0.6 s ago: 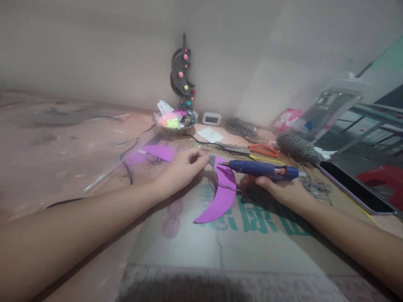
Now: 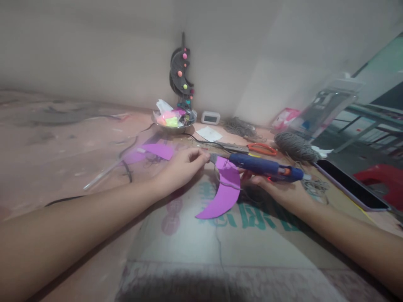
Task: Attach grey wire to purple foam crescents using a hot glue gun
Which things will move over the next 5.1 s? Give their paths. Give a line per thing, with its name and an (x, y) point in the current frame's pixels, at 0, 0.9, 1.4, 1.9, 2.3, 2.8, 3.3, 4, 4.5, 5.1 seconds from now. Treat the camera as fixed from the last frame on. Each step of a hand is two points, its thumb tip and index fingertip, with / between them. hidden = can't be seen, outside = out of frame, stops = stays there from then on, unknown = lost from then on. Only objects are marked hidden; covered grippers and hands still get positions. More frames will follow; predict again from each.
purple foam crescent: (229, 185) (228, 189) (222, 189) (221, 192) stops
blue hot glue gun: (263, 167) (260, 169) (256, 171) (254, 171) (254, 172) (254, 171) (254, 171) (253, 171) (254, 170) (255, 168)
grey yarn strand: (229, 186) (228, 190) (222, 190) (222, 192) stops
right hand: (248, 176)/(248, 176) (245, 181)/(237, 176) (248, 179)/(249, 184) (246, 178)/(249, 182) (246, 178)/(250, 181) (245, 178)/(249, 179) stops

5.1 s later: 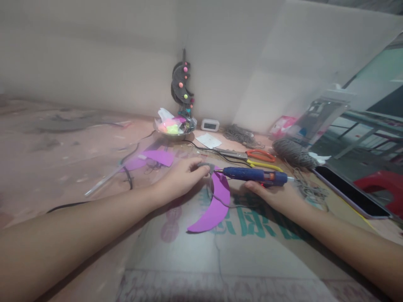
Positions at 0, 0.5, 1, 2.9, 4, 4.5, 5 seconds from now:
purple foam crescent: (220, 200) (221, 200) (221, 200) (223, 200) (224, 196) (226, 189) (220, 179)
blue hot glue gun: (253, 174) (253, 174) (254, 173) (253, 165) (225, 131) stops
grey yarn strand: (220, 201) (221, 202) (221, 201) (221, 203) (224, 200) (226, 191) (224, 178)
left hand: (207, 169)/(203, 179) (208, 169)/(202, 180) (209, 169)/(203, 181) (210, 170)/(205, 179) (208, 169)/(202, 178) (206, 158)/(203, 171) (199, 154)/(197, 166)
right hand: (244, 181)/(247, 183) (244, 180)/(246, 181) (245, 178)/(247, 181) (248, 171)/(258, 186) (221, 138)/(224, 143) (247, 128)/(246, 135) (234, 183)/(244, 192)

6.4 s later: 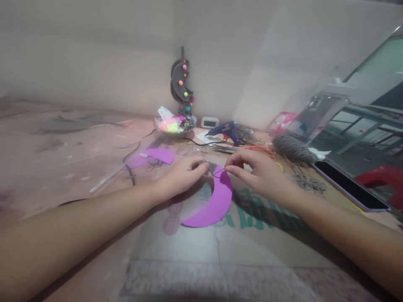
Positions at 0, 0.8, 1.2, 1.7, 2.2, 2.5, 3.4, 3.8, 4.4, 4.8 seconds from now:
purple foam crescent: (222, 194) (221, 201) (220, 205) (222, 207) (236, 183) (241, 191) (242, 201) (239, 194) (240, 205) (240, 206)
grey yarn strand: (219, 171) (218, 172) (218, 175) (217, 176) (214, 161) (216, 165) (213, 175) (215, 167) (217, 171) (217, 173)
left hand: (207, 166)/(203, 178) (209, 170)/(203, 180) (211, 173)/(204, 184) (213, 174)/(203, 185) (213, 162)/(209, 175) (215, 163)/(207, 176) (211, 167)/(215, 166) (216, 168)/(208, 179) (218, 176)/(208, 186) (218, 177)/(208, 187)
right hand: (227, 166)/(228, 170) (226, 166)/(225, 168) (226, 166)/(225, 169) (223, 169)/(221, 172) (228, 158)/(231, 169) (225, 165)/(232, 175) (222, 172)/(232, 183) (225, 166)/(233, 178) (218, 176)/(221, 183) (219, 172)/(225, 184)

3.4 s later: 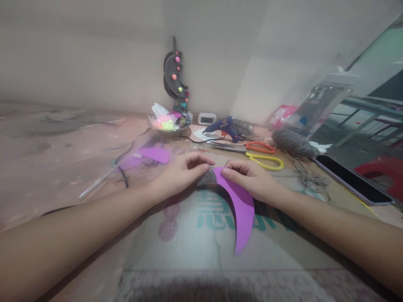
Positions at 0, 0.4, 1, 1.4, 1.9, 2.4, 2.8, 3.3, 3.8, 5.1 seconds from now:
purple foam crescent: (242, 201) (239, 194) (241, 205) (240, 207) (238, 205) (238, 192) (236, 194) (237, 192) (237, 195) (234, 200)
grey yarn strand: (211, 174) (213, 166) (215, 171) (215, 172) (215, 170) (212, 165) stops
left hand: (209, 166)/(213, 165) (214, 168)/(206, 178) (216, 176)/(206, 186) (216, 177)/(207, 187) (216, 174)/(208, 186) (211, 168)/(204, 180) (211, 175)/(207, 183) (213, 175)/(212, 162) (213, 175)/(216, 162) (216, 173)/(211, 175)
right hand: (220, 171)/(231, 182) (223, 164)/(232, 177) (216, 176)/(220, 182) (217, 172)/(224, 184) (215, 175)/(219, 180) (219, 168)/(220, 175) (219, 172)/(221, 180) (220, 169)/(222, 179) (220, 167)/(225, 178) (218, 171)/(224, 183)

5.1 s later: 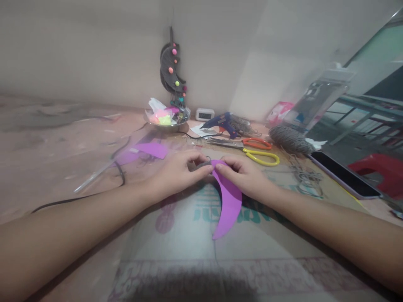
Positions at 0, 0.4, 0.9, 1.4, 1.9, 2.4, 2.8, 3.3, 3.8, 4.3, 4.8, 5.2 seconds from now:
left hand: (213, 167)/(208, 170) (208, 164)/(206, 173) (207, 157)/(203, 171) (208, 162)/(206, 171) (209, 162)/(205, 170) (207, 158)/(201, 172) (208, 160)/(204, 170) (207, 159)/(198, 173) (207, 161)/(203, 173) (209, 161)/(212, 167) (204, 155)/(207, 153) (209, 163)/(207, 170)
right hand: (215, 166)/(221, 178) (215, 169)/(226, 180) (216, 167)/(225, 178) (214, 169)/(226, 181) (216, 167)/(226, 179) (217, 165)/(224, 177) (225, 152)/(225, 169) (217, 166)/(224, 175) stops

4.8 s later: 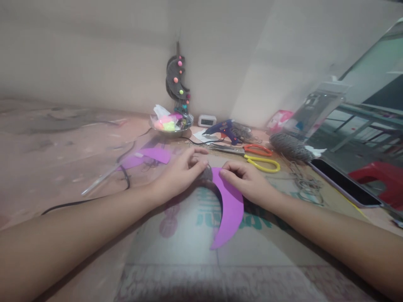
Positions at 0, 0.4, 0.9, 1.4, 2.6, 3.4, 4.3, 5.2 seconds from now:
purple foam crescent: (232, 201) (231, 201) (231, 198) (230, 200) (231, 198) (231, 167) (228, 140) (221, 137)
grey yarn strand: (208, 171) (209, 170) (210, 170) (209, 170) (209, 172) (219, 161) (219, 159) (233, 157)
left hand: (207, 161)/(209, 159) (211, 168)/(209, 176) (210, 162)/(204, 176) (210, 167)/(207, 174) (209, 167)/(206, 175) (203, 152)/(206, 174) (202, 153)/(197, 166) (201, 151)/(195, 162)
right hand: (220, 172)/(225, 182) (220, 172)/(224, 183) (221, 170)/(226, 180) (218, 172)/(222, 181) (219, 171)/(223, 180) (238, 163)/(235, 166) (233, 166)/(228, 164) (247, 158)/(245, 161)

